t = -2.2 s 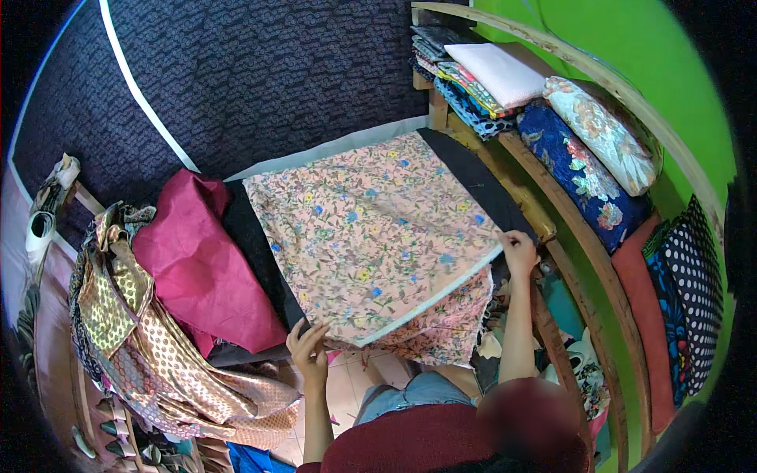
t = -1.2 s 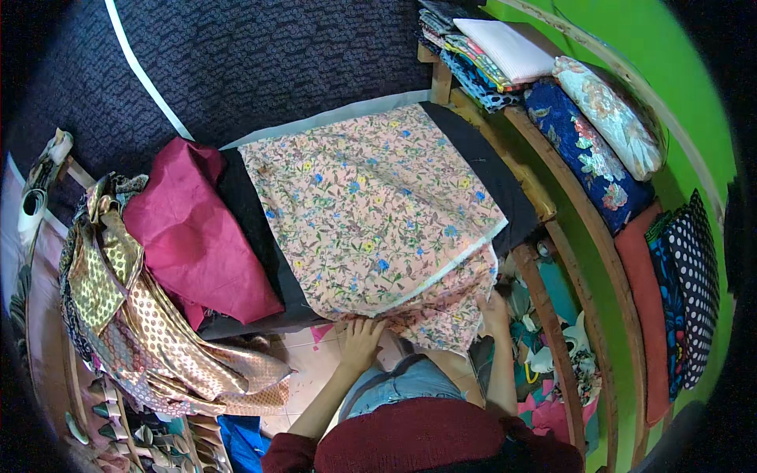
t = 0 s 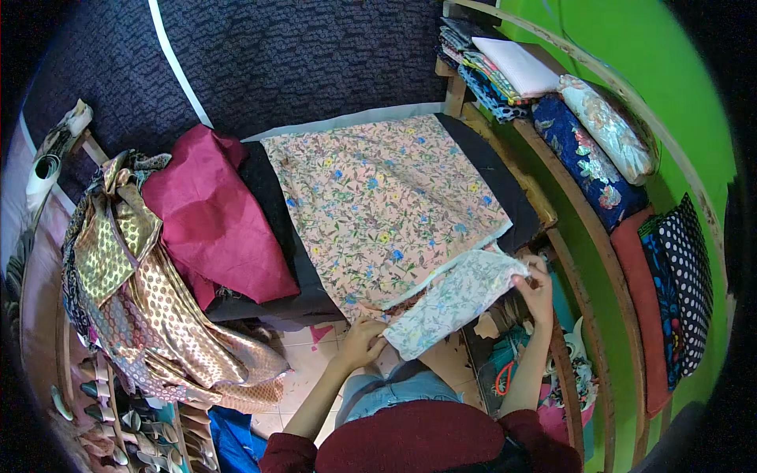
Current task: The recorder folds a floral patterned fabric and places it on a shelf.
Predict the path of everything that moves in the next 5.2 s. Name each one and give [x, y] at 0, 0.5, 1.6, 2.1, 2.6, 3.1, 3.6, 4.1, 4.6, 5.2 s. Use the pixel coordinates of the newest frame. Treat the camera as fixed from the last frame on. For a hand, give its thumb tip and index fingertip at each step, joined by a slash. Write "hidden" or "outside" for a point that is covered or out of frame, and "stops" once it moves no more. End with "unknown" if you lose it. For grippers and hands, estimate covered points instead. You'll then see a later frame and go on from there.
pink floral fabric: [390, 227] [372, 211] [382, 192] [376, 191] [377, 193] [379, 188] [387, 186] [388, 183] [387, 188] [387, 191]
left hand: [384, 341]/[389, 330] [366, 305]/[365, 309] [352, 252]/[344, 241] [357, 254]/[356, 233] [359, 242]/[364, 219] [362, 244]/[360, 231] [348, 247]/[348, 257] [354, 238]/[351, 244] [349, 240]/[350, 251] [344, 233]/[345, 251]
right hand: [513, 274]/[520, 273] [466, 179]/[475, 188] [460, 193]/[466, 185] [437, 176]/[435, 174] [443, 165]/[444, 171] [457, 156]/[457, 157] [500, 193]/[511, 200] [443, 199]/[432, 188] [428, 215]/[419, 212] [451, 259]/[454, 243]

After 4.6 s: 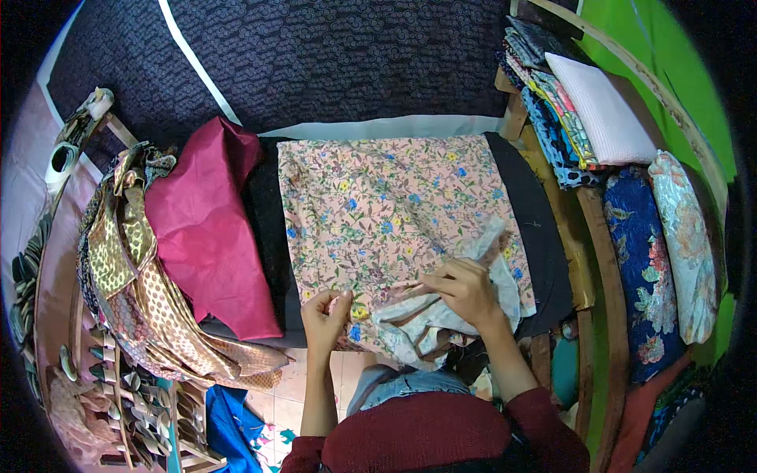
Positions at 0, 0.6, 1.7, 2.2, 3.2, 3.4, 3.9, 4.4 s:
pink floral fabric: [400, 241] [398, 245] [397, 242] [401, 232] [399, 220] [396, 223] [397, 225] [397, 263]
left hand: [344, 292]/[344, 302] [344, 278]/[343, 295] [343, 267]/[337, 273] [340, 251]/[336, 262] [394, 294]/[386, 252] [391, 304]/[380, 258] [352, 313]/[367, 290] [324, 343]/[347, 335]
right hand: [439, 285]/[428, 281] [447, 347]/[456, 332] [436, 276]/[443, 270] [481, 221]/[489, 217] [416, 293]/[406, 264] [467, 290]/[463, 260] [499, 293]/[483, 269] [522, 329]/[503, 321]

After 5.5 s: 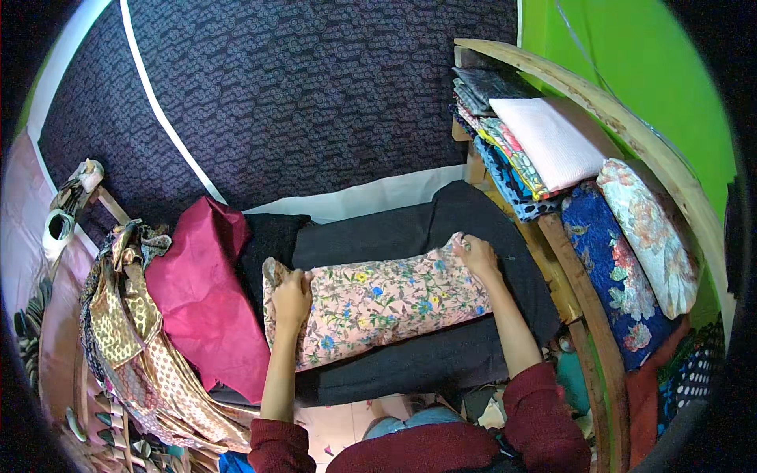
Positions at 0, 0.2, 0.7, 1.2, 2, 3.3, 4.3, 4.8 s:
pink floral fabric: [381, 302] [381, 297] [394, 296] [392, 305] [412, 335] [411, 329] [420, 323] [415, 328]
left hand: [310, 279]/[304, 285] [316, 267]/[308, 275] [330, 304]/[319, 278] [329, 357]/[341, 327] [325, 312]/[318, 312] [321, 286]/[317, 296] [391, 278]/[381, 283] [380, 281]/[360, 296]
right hand: [457, 248]/[468, 239] [463, 239]/[469, 240] [487, 246]/[494, 252] [504, 276]/[513, 273] [487, 269]/[486, 258] [472, 249]/[481, 263] [440, 271]/[442, 267] [442, 264]/[455, 273]

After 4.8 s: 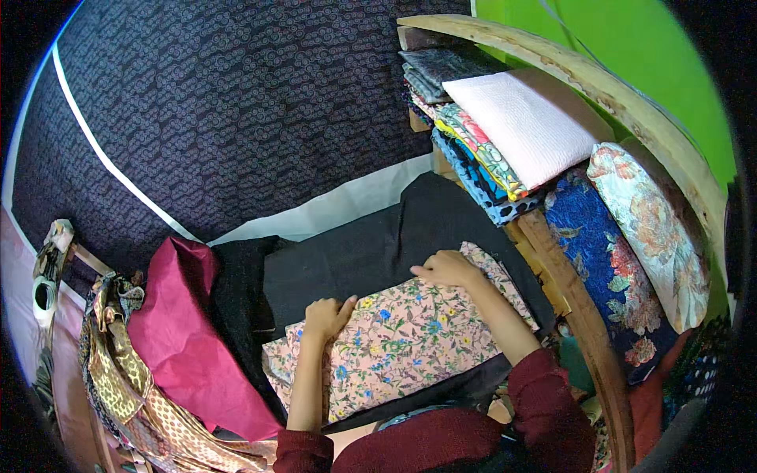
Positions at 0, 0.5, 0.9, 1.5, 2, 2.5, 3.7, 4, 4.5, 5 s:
pink floral fabric: [400, 341] [400, 339] [401, 339] [401, 336] [399, 334] [403, 335] [417, 326] [409, 329] [381, 312] [330, 286]
left hand: [355, 298]/[338, 314] [341, 305]/[333, 317] [336, 302]/[328, 316] [333, 304]/[327, 310] [399, 325]/[394, 291] [403, 333]/[395, 290] [411, 303]/[395, 285] [416, 293]/[401, 296] [356, 282]/[367, 283] [296, 231]/[298, 221]
right hand: [419, 270]/[435, 276] [473, 251]/[473, 246] [474, 253]/[473, 243] [469, 252]/[477, 255] [477, 243]/[484, 240] [486, 281]/[489, 259] [454, 362]/[467, 355] [427, 356]/[430, 340] [406, 349]/[396, 322] [360, 228]/[349, 208]

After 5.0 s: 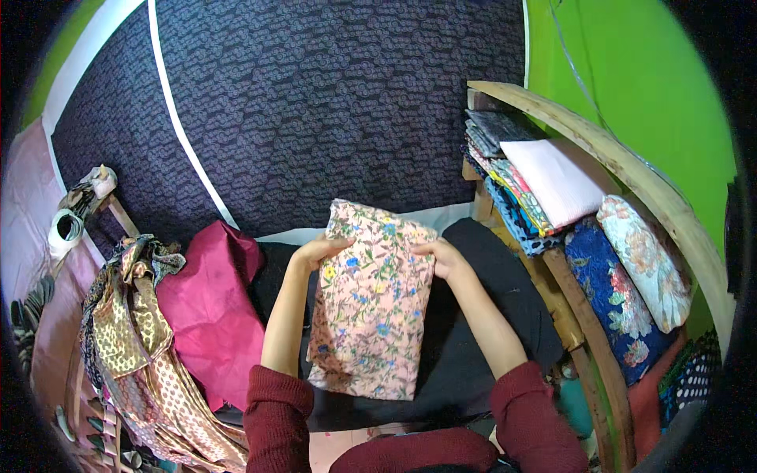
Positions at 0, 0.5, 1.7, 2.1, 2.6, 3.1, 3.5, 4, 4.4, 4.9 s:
pink floral fabric: [373, 296] [363, 184] [394, 322] [399, 348] [394, 322] stops
left hand: [354, 242]/[354, 236] [340, 162]/[339, 156] [360, 360]/[363, 362] [367, 385]/[362, 380] [352, 312]/[345, 307] [350, 299]/[348, 310] [351, 298]/[340, 300] [403, 328]/[389, 308] [403, 327]/[386, 310] [369, 340]/[347, 334]
right hand: [411, 249]/[402, 232] [396, 161]/[395, 143] [445, 353]/[438, 344] [451, 376]/[449, 360] [432, 300]/[440, 294] [431, 288]/[441, 292] [428, 287]/[437, 287] [446, 352]/[450, 352] [442, 358]/[443, 349] [449, 341]/[452, 345]

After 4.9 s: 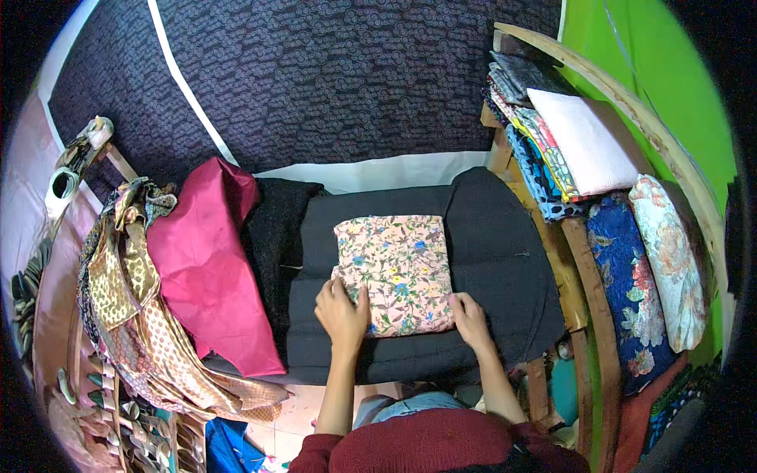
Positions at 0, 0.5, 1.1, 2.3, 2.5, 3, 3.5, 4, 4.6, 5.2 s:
pink floral fabric: [394, 276] [389, 270] [387, 311] [392, 307] [391, 305] [383, 208] [392, 326] [384, 300] [384, 293] [384, 290]
left hand: [364, 288]/[341, 280] [344, 292]/[335, 293] [340, 337]/[329, 330] [350, 297]/[355, 303] [341, 294]/[352, 296] [345, 224]/[343, 208] [351, 350]/[363, 343] [344, 310]/[342, 310] [338, 282]/[335, 297] [388, 329]/[391, 282]
right hand: [449, 298]/[451, 303] [442, 283]/[448, 276] [447, 322]/[450, 306] [427, 296]/[435, 298] [434, 294]/[428, 287] [426, 208]/[429, 202] [447, 342]/[423, 329] [431, 293]/[441, 301] [426, 264]/[436, 274] [423, 276]/[439, 257]

